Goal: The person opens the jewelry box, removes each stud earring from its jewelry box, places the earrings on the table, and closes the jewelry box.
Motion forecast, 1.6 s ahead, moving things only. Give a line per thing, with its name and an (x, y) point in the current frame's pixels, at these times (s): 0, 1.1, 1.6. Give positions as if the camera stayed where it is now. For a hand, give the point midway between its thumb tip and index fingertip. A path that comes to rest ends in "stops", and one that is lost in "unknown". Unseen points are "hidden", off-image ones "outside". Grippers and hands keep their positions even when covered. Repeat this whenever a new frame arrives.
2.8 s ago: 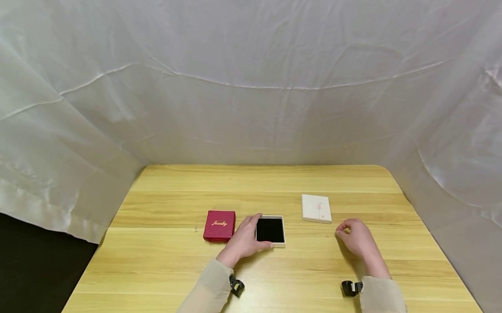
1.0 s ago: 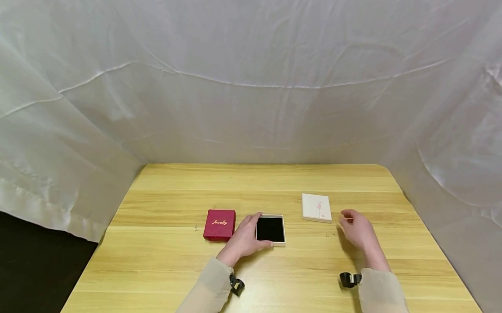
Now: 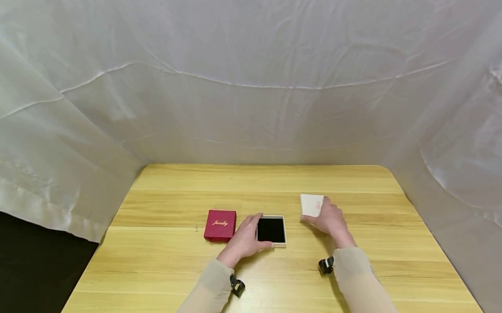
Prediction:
white jewelry box lid: (315, 207) (312, 207) (304, 205)

